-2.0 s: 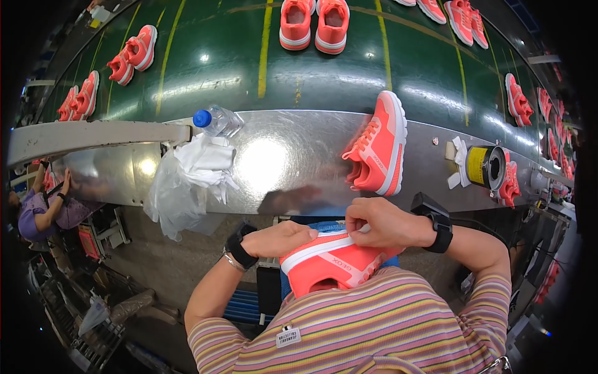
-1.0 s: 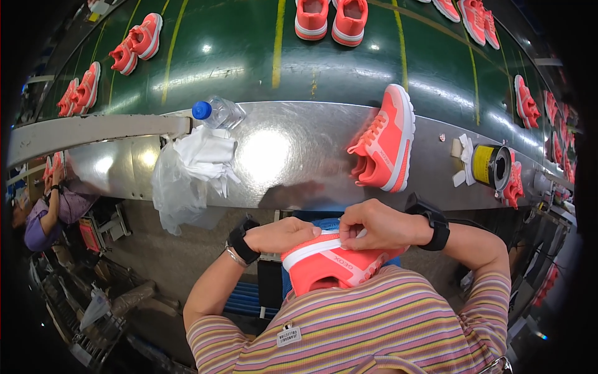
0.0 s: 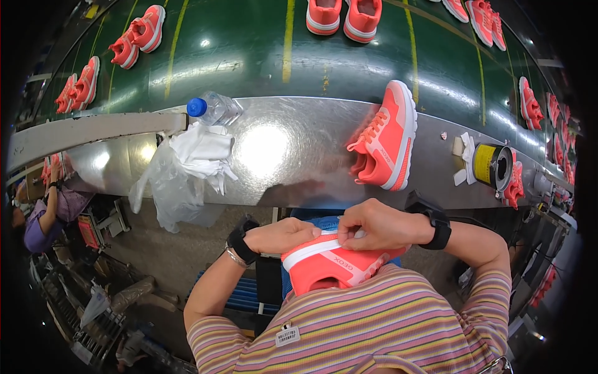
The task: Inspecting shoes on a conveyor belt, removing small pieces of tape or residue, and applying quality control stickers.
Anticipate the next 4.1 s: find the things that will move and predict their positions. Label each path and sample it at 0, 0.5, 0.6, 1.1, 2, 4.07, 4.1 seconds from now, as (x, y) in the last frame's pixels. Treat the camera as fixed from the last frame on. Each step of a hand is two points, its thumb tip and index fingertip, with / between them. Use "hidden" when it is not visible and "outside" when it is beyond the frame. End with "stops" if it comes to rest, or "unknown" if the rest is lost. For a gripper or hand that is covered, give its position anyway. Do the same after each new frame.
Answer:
coral sneaker with white sole: (334, 261) (329, 241) (325, 223) (293, 169) (299, 154) (295, 132) (292, 132)
small white cloth: (358, 233) (364, 217) (382, 202) (352, 193) hidden (326, 181) (324, 182)
left hand: (319, 231)/(313, 249) (296, 219)/(305, 225) (282, 215)/(297, 216) (253, 193)/(272, 188) (269, 183)/(279, 168) (288, 188)/(278, 168) (291, 189)/(286, 167)
right hand: (350, 246)/(348, 239) (378, 206)/(380, 198) (394, 189)/(397, 182) (368, 188)/(360, 173) (297, 155)/(296, 152) (332, 178)/(334, 174) (329, 178)/(331, 174)

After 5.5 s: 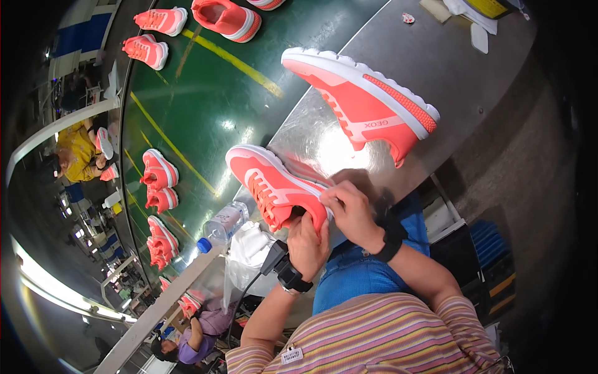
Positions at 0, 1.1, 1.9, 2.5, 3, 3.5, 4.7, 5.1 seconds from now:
coral sneaker with white sole: (278, 189) (274, 204) (280, 204) (285, 206) (272, 191) (282, 189) (286, 204) (283, 203)
small white cloth: hidden (320, 208) hidden hidden (348, 211) (333, 202) hidden hidden
left hand: (324, 223)/(311, 209) (319, 241)/(310, 229) (323, 242)/(316, 235) (326, 244)/(321, 237) (314, 220)/(302, 209) (309, 192)/(299, 196) (295, 189)/(306, 200) (292, 193)/(300, 201)
right hand: (327, 201)/(326, 199) (320, 220)/(319, 220) (275, 186)/(279, 187) (261, 180)/(264, 181) (348, 190)/(347, 189) (333, 197)/(330, 193) (320, 192)/(317, 188) (320, 202)/(318, 202)

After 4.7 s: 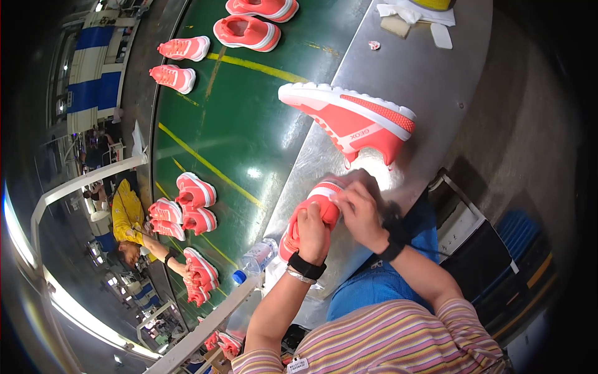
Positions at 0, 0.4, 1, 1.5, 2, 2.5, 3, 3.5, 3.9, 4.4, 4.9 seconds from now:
coral sneaker with white sole: (310, 217) (309, 219) (309, 218) (303, 233) (303, 233) (303, 233) (303, 233) (291, 242) (298, 233) (317, 206) (308, 222)
coral sneaker with white sole: (355, 120) (355, 120) (355, 120) (348, 120) (360, 135) (360, 135) (340, 136) (342, 138) (331, 130) (351, 111) (353, 123)
small white cloth: hidden hidden (386, 222) (429, 193) (437, 155) (380, 108) (394, 90) (392, 98) stops
left hand: (316, 202)/(328, 211) (316, 209)/(324, 215) (323, 218)/(314, 222) (345, 141)/(356, 93) (355, 137)/(337, 100) (365, 158)/(348, 117) (366, 210)/(379, 171) (315, 233)/(316, 227) (326, 238)/(319, 229) (347, 225)/(342, 213) (341, 234)/(323, 221)
right hand: (338, 200)/(335, 197) (341, 210)/(338, 210) (384, 217)/(380, 215) (423, 187)/(420, 184) (431, 153)/(428, 149) (381, 111)/(377, 110) (400, 97)/(388, 71) (376, 143)/(357, 133) (355, 122)/(347, 125) (385, 113)/(368, 111) (381, 130)/(369, 137)

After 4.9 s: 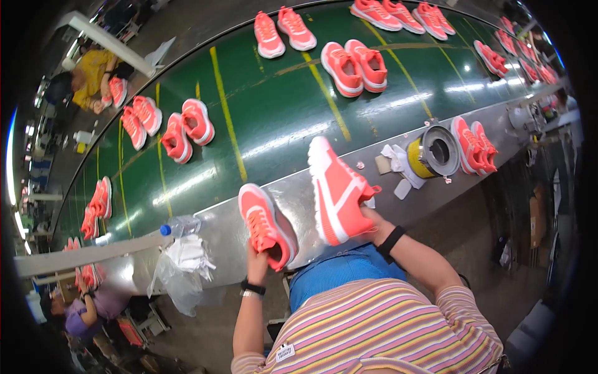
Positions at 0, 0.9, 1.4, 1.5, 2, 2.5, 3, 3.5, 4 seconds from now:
coral sneaker with white sole: (267, 226) (253, 231) stops
coral sneaker with white sole: (338, 192) (296, 227) (312, 238) (309, 229) (325, 222) (320, 235) (313, 245) (314, 248) (318, 247)
small white cloth: (370, 201) (360, 204) (434, 157) (434, 156) (437, 158) (334, 198) (322, 221) (319, 212) hidden
left hand: (266, 250)/(257, 234) (248, 249)/(246, 224) (279, 218)/(282, 189) (282, 206)/(285, 181) (314, 206)/(321, 178) (316, 222)/(318, 189) (309, 235)/(305, 204) (312, 238)/(304, 215) (317, 244)/(312, 220)
right hand: (346, 207)/(335, 205) (362, 194)/(363, 190) (435, 157)/(435, 154) (435, 154)/(435, 153) (441, 156)/(439, 154) (333, 200)/(331, 194) (324, 221)/(324, 220) (322, 216)/(323, 216) (323, 216)/(324, 215)

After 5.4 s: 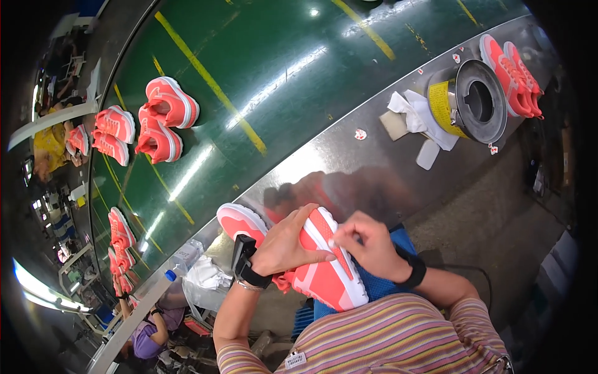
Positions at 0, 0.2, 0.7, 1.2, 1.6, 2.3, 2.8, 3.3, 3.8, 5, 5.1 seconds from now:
coral sneaker with white sole: (324, 262) (328, 263) (323, 284) (314, 295) (312, 297) (318, 298) (314, 316) (316, 328) (325, 331) stops
small white cloth: (333, 243) hidden hidden hidden (316, 269) hidden hidden (314, 282) (322, 272) (323, 283) (324, 279)
left hand: (331, 259)/(315, 205) (331, 263)/(317, 202) (306, 271)/(301, 200) (316, 266)/(307, 196) (303, 247)/(288, 191) (291, 223)/(292, 199) (304, 253)/(295, 210) (311, 267)/(298, 218) (315, 267)/(299, 223) (312, 275)/(296, 235) (312, 275)/(296, 234)
right hand: (336, 232)/(336, 231) (327, 202)/(325, 201) (305, 227)/(303, 222) (321, 232)/(316, 226) (330, 240)/(327, 235) (324, 236)/(320, 233) (337, 226)/(333, 224) (337, 252)/(333, 247) (334, 247)/(331, 237) (334, 262)/(336, 255) (333, 259)/(335, 252)

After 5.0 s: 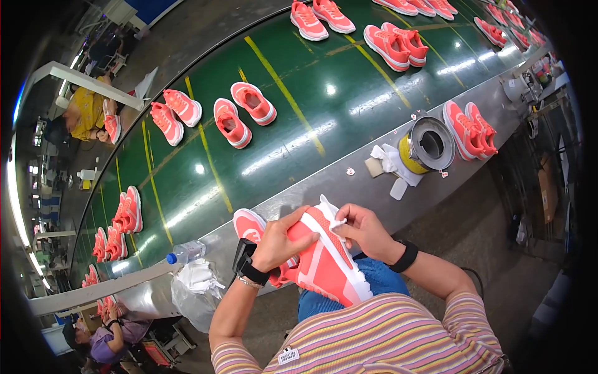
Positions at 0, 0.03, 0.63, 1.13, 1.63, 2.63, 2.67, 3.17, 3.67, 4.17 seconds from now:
coral sneaker with white sole: (257, 241) (257, 241) (257, 241) (257, 241) (257, 241) (479, 50) (478, 52) (474, 48) stops
coral sneaker with white sole: (327, 257) (327, 257) (321, 258) (327, 229) (286, 225) (499, 45) (495, 46) (476, 47) (485, 46) (485, 46)
small white cloth: (330, 212) (330, 211) (390, 166) (383, 164) stops
pair of coral sneakers: (395, 47) (395, 47) (395, 47) (395, 47) (395, 47) (395, 47) (395, 47) (404, 52) (377, 70) (313, 210)
left hand: (316, 236)/(308, 209) (316, 237)/(308, 209) (304, 240)/(299, 209) (298, 249)/(311, 243) (284, 285)/(284, 280) (400, 93)/(395, 82) (412, 84)/(407, 70) (436, 67)/(423, 54) (432, 92)/(419, 73) (343, 247)/(335, 236)
right hand: (333, 224)/(335, 221) (333, 223)/(334, 219) (387, 177)/(385, 167) (387, 198)/(383, 186) (308, 269)/(286, 267) (483, 61)/(482, 55) (482, 63)/(481, 56) (478, 70)/(472, 59) (496, 69)/(493, 61) (387, 204)/(375, 181)

